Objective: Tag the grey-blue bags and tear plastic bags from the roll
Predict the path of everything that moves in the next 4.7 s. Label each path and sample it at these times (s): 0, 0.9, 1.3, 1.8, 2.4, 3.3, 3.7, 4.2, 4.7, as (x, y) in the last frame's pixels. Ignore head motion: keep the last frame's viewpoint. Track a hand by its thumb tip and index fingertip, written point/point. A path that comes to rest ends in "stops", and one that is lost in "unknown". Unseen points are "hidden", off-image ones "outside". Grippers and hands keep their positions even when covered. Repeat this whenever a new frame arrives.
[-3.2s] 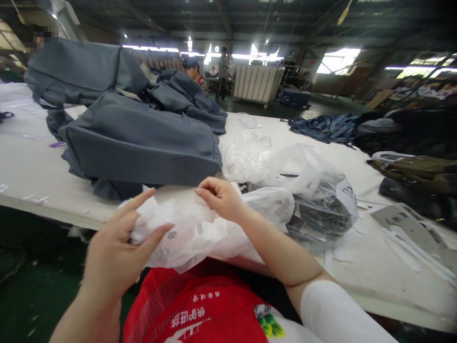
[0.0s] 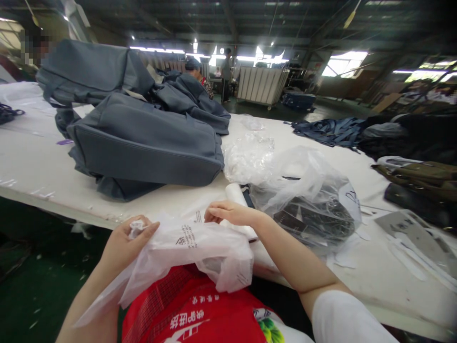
bunch of translucent plastic bags: (164, 250) (156, 256) (158, 250) (165, 245) (174, 240) (175, 252) (176, 247) (173, 245) (99, 207)
left hand: (158, 224)/(148, 233) (146, 229)/(129, 241) (150, 228)/(138, 236) unknown
right hand: (208, 212)/(208, 223) (207, 226)/(209, 232) (223, 205)/(221, 210) (237, 191)/(236, 194) (211, 221)/(208, 199) (198, 220)/(205, 231) (214, 207)/(216, 218) (221, 206)/(228, 218) (228, 191)/(233, 204)

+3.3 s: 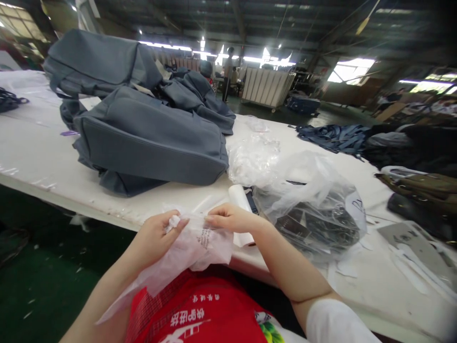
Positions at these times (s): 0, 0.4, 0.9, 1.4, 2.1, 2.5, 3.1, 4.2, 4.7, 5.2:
bunch of translucent plastic bags: (180, 252) (181, 248) (179, 245) (105, 204) (171, 256) (166, 258) (170, 251) (132, 248) (133, 241) (134, 232)
left hand: (186, 220)/(179, 232) (178, 214)/(170, 232) (153, 210)/(150, 226) (137, 203)/(128, 214) (155, 228)/(142, 233) (188, 250)/(193, 233) (172, 219)/(165, 235) (134, 224)/(135, 229) unknown
right hand: (204, 221)/(210, 232) (220, 208)/(222, 219) (228, 208)/(234, 220) (237, 193)/(240, 207) (219, 223)/(223, 228) (191, 235)/(193, 242) (209, 229)/(207, 220) (194, 226)/(194, 230) (249, 184)/(244, 190) (213, 182)/(210, 191)

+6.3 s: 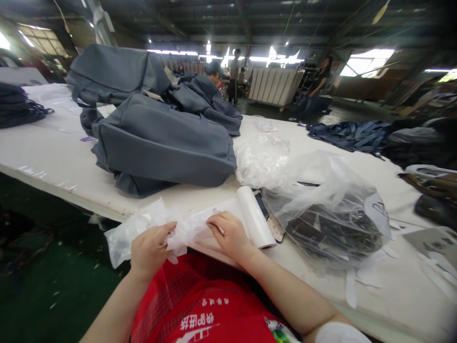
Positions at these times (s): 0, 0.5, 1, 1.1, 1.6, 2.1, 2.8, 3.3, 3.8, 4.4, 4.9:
white roll of plastic bags: (255, 217) (255, 217) (255, 217) (255, 217) (255, 217) (255, 217) (255, 217) (255, 217) (255, 217) (257, 215) (215, 191)
bunch of translucent plastic bags: (168, 233) (184, 225) (267, 179) (262, 154) (269, 157) (269, 159) (269, 162) hidden hidden hidden hidden
left hand: (168, 234)/(174, 227) (177, 242)/(175, 228) (233, 185)/(240, 175) (236, 168)/(237, 158) (262, 159)/(258, 157) unknown
right hand: (210, 226)/(205, 227) (211, 288)/(209, 210) (263, 186)/(259, 174) (279, 167)/(278, 160) (295, 168)/(291, 168) (300, 169)/(298, 167) (272, 176)/(270, 170) (215, 222)/(213, 219) (188, 245)/(193, 249) unknown

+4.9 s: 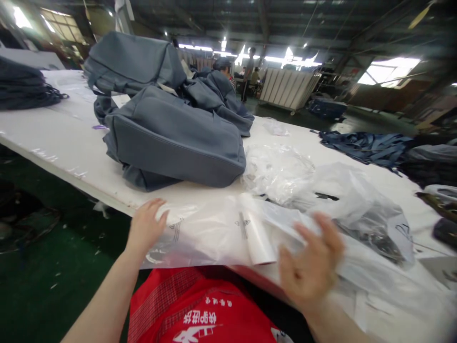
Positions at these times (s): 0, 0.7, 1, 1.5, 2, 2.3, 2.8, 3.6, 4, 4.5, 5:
white roll of plastic bags: (256, 229) (256, 229) (256, 229) (256, 229) (256, 229) (256, 229) (235, 223) (239, 203) stops
bunch of translucent plastic bags: hidden hidden hidden (185, 225) (77, 231) (171, 204) (195, 233) (149, 258) (150, 248) (178, 261) hidden
left hand: (165, 211)/(161, 202) (182, 210)/(180, 206) (186, 205)/(185, 207) (179, 211)/(178, 214) (43, 220)/(38, 222) (189, 199)/(182, 188) (187, 214)/(189, 217) (115, 251)/(123, 246) (154, 221)/(152, 211) (174, 227)/(173, 239) unknown
right hand: (258, 238)/(261, 216) (210, 208)/(211, 206) (208, 195)/(206, 196) (202, 200)/(208, 206) (210, 182)/(215, 191) (192, 204)/(199, 211) (227, 215)/(226, 195) (182, 213)/(183, 214) (179, 217)/(181, 220) (187, 216)/(189, 218) (193, 207)/(195, 210)

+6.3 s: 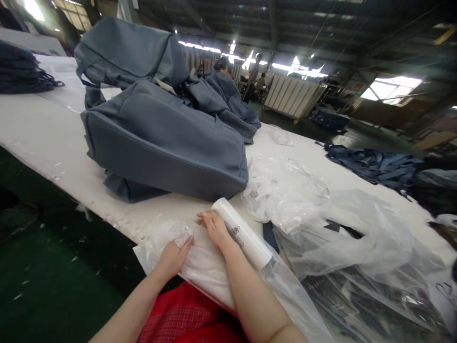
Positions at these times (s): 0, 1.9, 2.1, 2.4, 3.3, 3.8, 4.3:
white roll of plastic bags: (242, 232) (242, 232) (242, 232) (242, 232) (242, 232) (194, 247) (242, 239)
bunch of translucent plastic bags: (166, 244) hidden (97, 261) (171, 241) (141, 262) (128, 271) (121, 263)
right hand: (203, 214)/(195, 217) (195, 217)/(197, 218) (193, 221)/(197, 222) (197, 220)/(198, 222) (246, 229)/(248, 235) (317, 198)/(316, 202) outside

